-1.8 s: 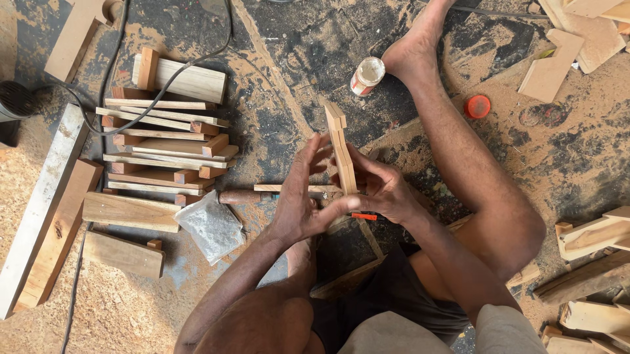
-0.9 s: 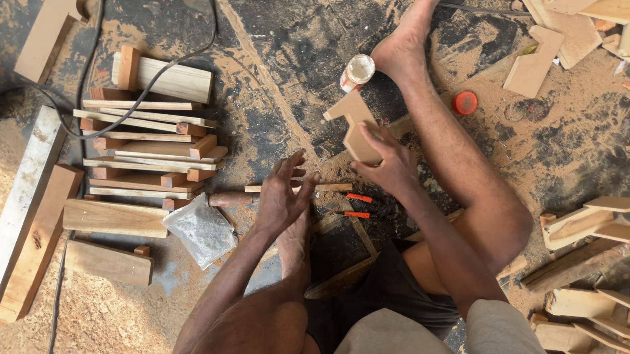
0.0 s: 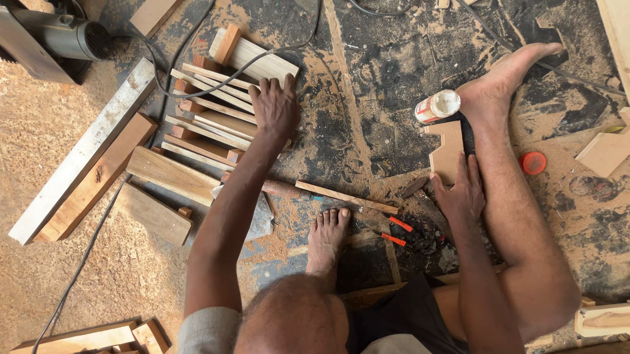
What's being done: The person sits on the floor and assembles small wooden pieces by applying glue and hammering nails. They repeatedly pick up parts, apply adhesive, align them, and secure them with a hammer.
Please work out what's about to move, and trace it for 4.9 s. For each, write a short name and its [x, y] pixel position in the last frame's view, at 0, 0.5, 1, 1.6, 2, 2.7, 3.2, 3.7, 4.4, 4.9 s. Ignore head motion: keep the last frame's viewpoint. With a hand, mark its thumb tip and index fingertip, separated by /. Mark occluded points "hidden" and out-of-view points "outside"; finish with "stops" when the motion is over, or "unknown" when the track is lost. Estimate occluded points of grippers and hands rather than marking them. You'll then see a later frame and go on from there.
notched MDF panel: [447, 150] [452, 143] [452, 138] [479, 120] stops
pale wooden plank with small block: [254, 59] [247, 37] [275, 28] [325, 105] [393, 110] [408, 92] [421, 76] [448, 33] [450, 17] outside
white glue jar with orange label: [437, 106] [437, 106] [437, 106] [437, 106] [437, 106] [437, 106] [437, 106] [437, 106] [437, 106] outside
left hand: [295, 90]/[288, 67] [294, 50]/[292, 25] [293, 52]/[288, 12] [293, 121]/[281, 119] [361, 161]/[358, 147] [371, 108]/[368, 73] [371, 65]/[358, 73] [419, 81]/[376, 36] [392, 61]/[383, 13] [400, 29]/outside
right hand: [429, 174]/[464, 146] [447, 154]/[469, 133] [458, 142]/[475, 123] [393, 168]/[396, 143] [386, 155]/[389, 127] [472, 100]/[460, 70] [476, 59]/[487, 37] outside outside outside

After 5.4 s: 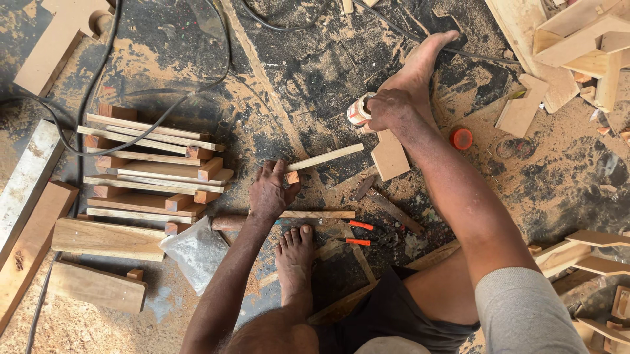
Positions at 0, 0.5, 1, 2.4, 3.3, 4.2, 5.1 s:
pale wooden plank with small block: [324, 157] [326, 154] [329, 149] [324, 151] [327, 140] [331, 131] [333, 124]
white glue jar with orange label: [360, 110] [367, 110] [362, 102] [371, 61] stops
left hand: [299, 185]/[286, 163] [299, 181]/[286, 159] [301, 180]/[287, 155] [299, 182]/[284, 160] [298, 172]/[283, 148] [299, 162]/[283, 139] [299, 156]/[284, 131]
right hand: [372, 130]/[374, 114] [376, 110]/[391, 83] [366, 131]/[389, 116] [353, 162]/[358, 133] [335, 174]/[346, 125] [357, 157]/[385, 101] [352, 157]/[373, 104]

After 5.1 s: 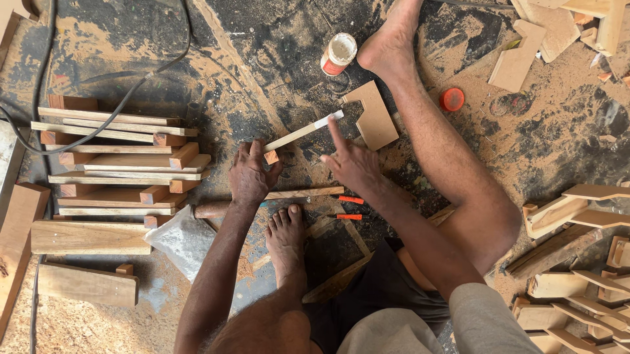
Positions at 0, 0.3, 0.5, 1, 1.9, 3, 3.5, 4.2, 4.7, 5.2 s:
notched MDF panel: [374, 115] [374, 115] [374, 115] [374, 115] [366, 114] [335, 131] [330, 126] [324, 128] [322, 130] [316, 133]
pale wooden plank with small block: [303, 131] [303, 131] [303, 132] [304, 132] [299, 138] [303, 151] [268, 164] [263, 172] [263, 173] [260, 184]
left hand: [279, 160]/[264, 141] [279, 160]/[264, 143] [279, 161]/[264, 142] [280, 161]/[265, 142] [278, 165]/[262, 150] [283, 164]/[279, 153] [321, 181]/[312, 138] [317, 171]/[325, 144] [329, 170]/[324, 144] [326, 172]/[320, 151]
right hand: [321, 157]/[333, 114] [327, 148]/[344, 103] [313, 158]/[312, 121] [340, 98]/[354, 66] [359, 134]/[385, 95] [335, 160]/[372, 108] [320, 152]/[365, 103] [338, 149]/[363, 113] [338, 156]/[373, 126] [339, 156]/[363, 131]

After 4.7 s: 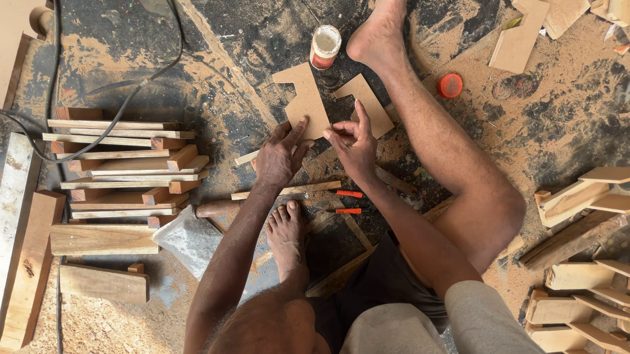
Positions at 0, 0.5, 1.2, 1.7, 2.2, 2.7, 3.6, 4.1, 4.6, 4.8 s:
notched MDF panel: [305, 101] [300, 105] [303, 104] [301, 112] [298, 117] [299, 116] [294, 104] [289, 101] stops
pale wooden plank with small block: [250, 156] [248, 168] [249, 168] [250, 172] [251, 174] [260, 144] stops
left hand: [315, 145]/[307, 116] [311, 147]/[303, 123] [314, 146]/[306, 124] [315, 150]/[308, 126] [315, 154]/[305, 126] [280, 223]/[269, 211] [218, 264]/[203, 264] [185, 254]/[182, 254] [204, 250]/[203, 234] [207, 248]/[208, 235]
right hand: [322, 126]/[358, 88] [323, 127]/[349, 97] [326, 127]/[347, 94] [324, 132]/[356, 93] [323, 135]/[349, 106] [328, 139]/[353, 108] [325, 128]/[349, 100] [320, 122]/[346, 94] unknown

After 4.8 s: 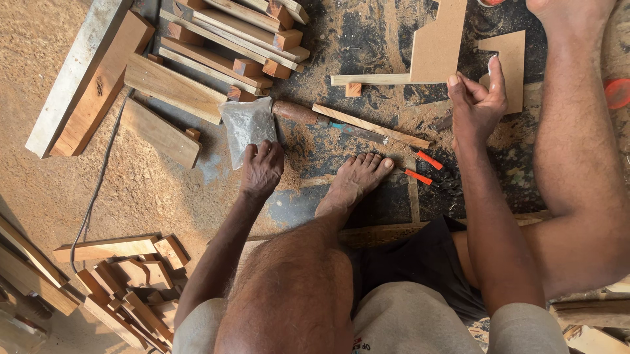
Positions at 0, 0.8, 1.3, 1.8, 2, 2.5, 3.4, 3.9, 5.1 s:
notched MDF panel: [437, 39] [432, 45] [444, 19] outside outside outside outside outside outside
hammer with wooden handle: [466, 169] [466, 169] [466, 169] [466, 169] [466, 169] [466, 169] [466, 169] [453, 143] [495, 95]
small metal nail: hidden hidden [359, 107] [490, 37] [493, 34] [506, 30] [526, 21] [509, 29] outside
left hand: [272, 155]/[278, 144] [323, 140]/[318, 138] [357, 108]/[362, 102] [471, 41]/[487, 31] [488, 32]/[502, 24] [499, 25]/[513, 20] [508, 31]/[526, 22] [490, 40]/[512, 27] [533, 7]/outside
right hand: [453, 77]/[496, 57] [448, 72]/[493, 48] [459, 61]/[506, 37] [482, 41]/[530, 15] [492, 38]/[540, 13] [504, 37]/[553, 9] [518, 27]/[565, 1] [493, 146]/[545, 100] [593, 74]/outside

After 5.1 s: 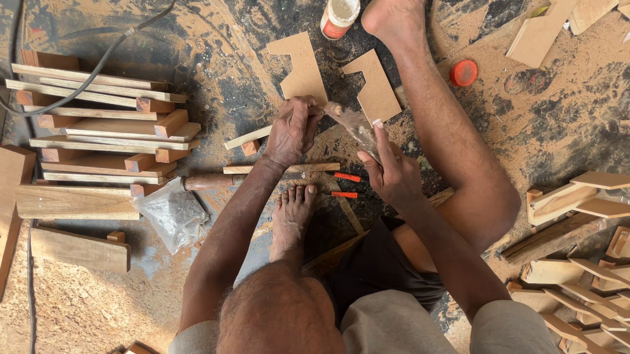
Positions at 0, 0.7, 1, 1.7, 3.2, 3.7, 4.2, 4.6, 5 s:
notched MDF panel: [301, 69] [303, 64] [303, 64] [307, 61] [321, 72] [322, 71] [323, 74] stops
hammer with wooden handle: [357, 129] [359, 120] [359, 118] [361, 119] [354, 75] [353, 77] [353, 81] [355, 84] [349, 87]
left hand: [319, 113]/[314, 101] [322, 109]/[319, 95] [323, 107]/[321, 92] [326, 108]/[326, 96] [336, 120]/[338, 86] [339, 119]/[338, 86] [346, 104]/[292, 49] [347, 110]/[309, 61] [345, 111]/[307, 63]
right hand: [355, 151]/[371, 119] [367, 144]/[382, 111] [372, 144]/[381, 111] [373, 144]/[386, 111] [346, 101]/[361, 72] [346, 101]/[361, 81] [349, 103]/[360, 89] [347, 108]/[361, 90] [338, 113]/[372, 72]

